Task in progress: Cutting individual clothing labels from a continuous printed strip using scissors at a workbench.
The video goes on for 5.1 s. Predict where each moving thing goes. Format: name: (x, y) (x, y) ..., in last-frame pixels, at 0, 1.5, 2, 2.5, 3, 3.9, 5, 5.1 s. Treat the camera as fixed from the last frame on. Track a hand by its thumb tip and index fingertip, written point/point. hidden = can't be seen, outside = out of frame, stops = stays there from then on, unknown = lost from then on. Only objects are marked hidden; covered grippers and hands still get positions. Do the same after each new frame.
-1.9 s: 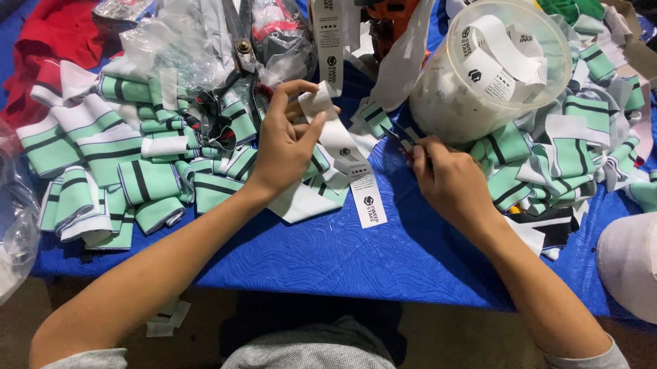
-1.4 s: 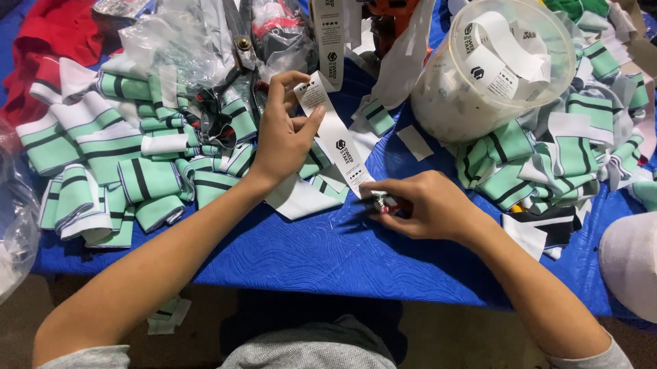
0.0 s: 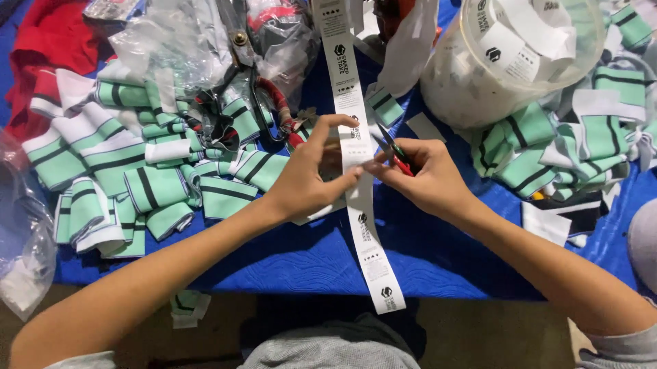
white printed label strip: (356, 154) (340, 150) (340, 147) (342, 151) (336, 158) (338, 164) stops
small red-handled thread snips: (394, 152) (370, 152) (380, 143) (386, 154) (384, 163) (384, 158) (387, 159) (389, 161)
left hand: (362, 175)/(363, 123) (347, 157)/(349, 130) (348, 154)/(349, 124) (347, 168)/(351, 123) (341, 181)/(345, 133) (344, 159)/(352, 129) (347, 172)/(355, 138) (345, 172)/(353, 139)
right hand: (371, 170)/(376, 172) (359, 162)/(357, 128) (361, 144)/(356, 118) (380, 167)/(367, 146) (378, 173)/(362, 159) (384, 165)/(367, 154) (382, 165)/(367, 159) (384, 164)/(369, 160)

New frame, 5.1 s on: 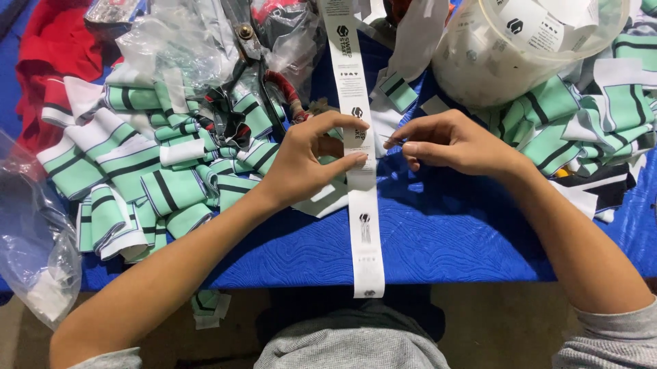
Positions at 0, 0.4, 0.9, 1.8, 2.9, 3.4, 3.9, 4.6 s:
small red-handled thread snips: (407, 142) (405, 151) (397, 157) (383, 161) stops
left hand: (362, 158)/(369, 123) (361, 170)/(370, 132) (364, 172)/(373, 135) (361, 175)/(376, 138) stops
right hand: (402, 147)/(384, 144) (405, 156)/(386, 149) (398, 162)/(383, 156) (384, 167)/(369, 168) (384, 166)/(372, 171) (384, 166)/(383, 180) (377, 164)/(400, 187) (376, 166)/(409, 184)

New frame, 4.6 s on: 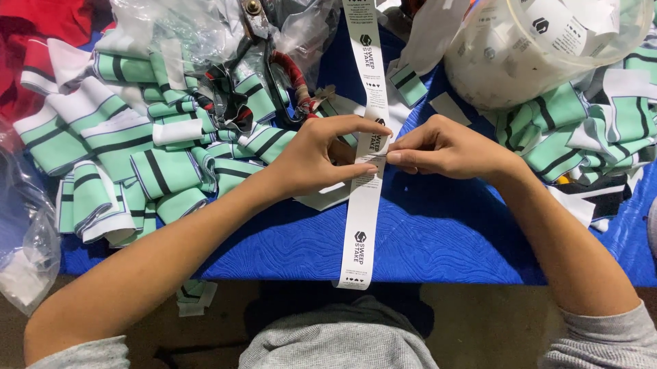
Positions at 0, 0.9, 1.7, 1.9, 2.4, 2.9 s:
white printed label strip: (371, 155) (371, 156) (373, 155) (372, 155) (372, 156) (358, 145)
small red-handled thread snips: (387, 156) (384, 156) (382, 155) (382, 155) (381, 156) (414, 115)
left hand: (372, 172)/(390, 131) (375, 172)/(392, 132) (378, 172)/(393, 133) (376, 170)/(392, 132) (376, 172)/(393, 131) (363, 135)/(366, 92)
right hand: (385, 160)/(417, 182) (379, 160)/(414, 181) (380, 160)/(403, 182) (380, 160)/(404, 182) (379, 159)/(398, 181) (409, 119)/(407, 104)

